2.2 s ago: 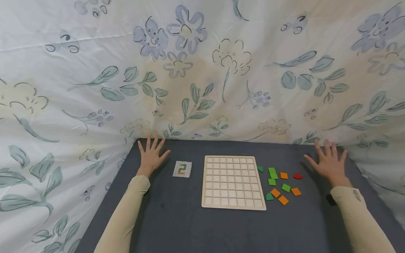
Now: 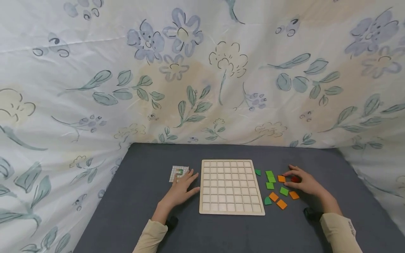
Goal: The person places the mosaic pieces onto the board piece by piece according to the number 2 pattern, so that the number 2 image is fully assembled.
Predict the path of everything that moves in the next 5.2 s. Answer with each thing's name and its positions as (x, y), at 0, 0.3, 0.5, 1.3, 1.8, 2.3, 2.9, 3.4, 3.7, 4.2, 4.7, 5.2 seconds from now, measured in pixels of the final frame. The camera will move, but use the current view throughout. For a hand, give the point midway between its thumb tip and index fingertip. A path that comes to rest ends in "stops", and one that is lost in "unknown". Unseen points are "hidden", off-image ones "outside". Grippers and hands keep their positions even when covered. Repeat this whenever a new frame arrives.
orange square tile: (282, 179) (282, 179) (282, 179) (278, 172) (268, 171) (256, 169) (244, 169) (236, 167) (233, 168) (225, 168) (222, 168) (220, 169)
left hand: (200, 181) (202, 186) (202, 188) (203, 193) unknown
right hand: (286, 181) (285, 182) (285, 181) (282, 174) (272, 172) (259, 171) (247, 170) (239, 169) (235, 169) (228, 169) (224, 170) (223, 170)

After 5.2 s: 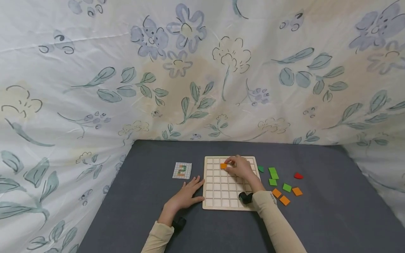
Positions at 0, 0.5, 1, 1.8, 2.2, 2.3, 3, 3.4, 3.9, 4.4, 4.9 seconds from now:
right hand: (226, 167) (227, 167) (232, 164) (248, 164) (257, 165) (260, 165) (270, 167) (275, 170) stops

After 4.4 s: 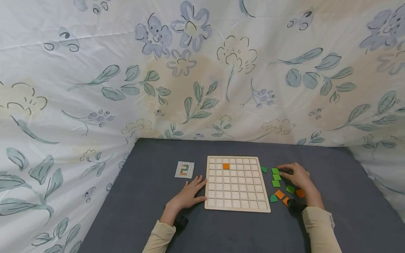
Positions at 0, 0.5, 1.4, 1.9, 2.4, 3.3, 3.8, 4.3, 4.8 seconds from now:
light green square tile: (275, 171) (275, 170) (271, 166) (262, 163) (252, 161) (238, 164) (234, 166) stops
right hand: (281, 172) (281, 172) (276, 167) (268, 164) (257, 162) (242, 165) (238, 167) stops

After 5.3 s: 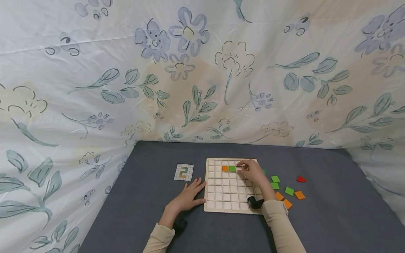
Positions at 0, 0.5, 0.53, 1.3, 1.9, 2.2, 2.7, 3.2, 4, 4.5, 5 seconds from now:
dark green quarter-circle tile: (264, 171) (264, 171) (264, 171) (264, 171) (264, 171) (263, 172) (266, 172) (267, 170) (264, 169) (256, 169) (248, 170)
right hand: (238, 169) (247, 167) (247, 167) (261, 168) (264, 173) (266, 173) (269, 173) (269, 172) (264, 169) (257, 170) (249, 170)

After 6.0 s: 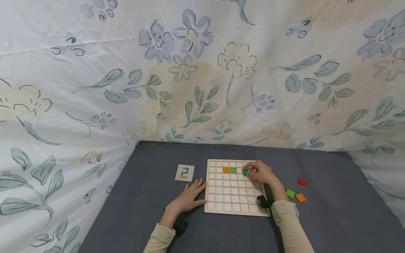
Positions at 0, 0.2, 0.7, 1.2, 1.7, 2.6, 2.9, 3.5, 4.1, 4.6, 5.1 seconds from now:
right hand: (246, 171) (246, 171) (247, 172) (246, 172) (245, 171) (243, 171) (242, 171) (249, 171) (262, 172) (268, 175) (274, 177)

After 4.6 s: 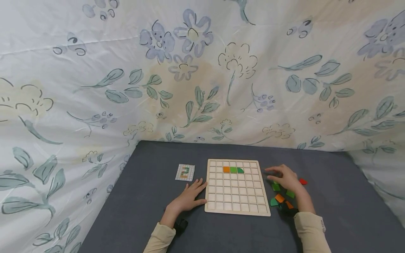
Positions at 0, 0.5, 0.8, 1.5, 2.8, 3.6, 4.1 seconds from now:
light green square tile: (277, 180) (277, 180) (277, 180) (277, 181) (261, 174) (247, 175) (242, 175)
right hand: (269, 175) (274, 177) (278, 179) (281, 182) (266, 175) (250, 175) (245, 176)

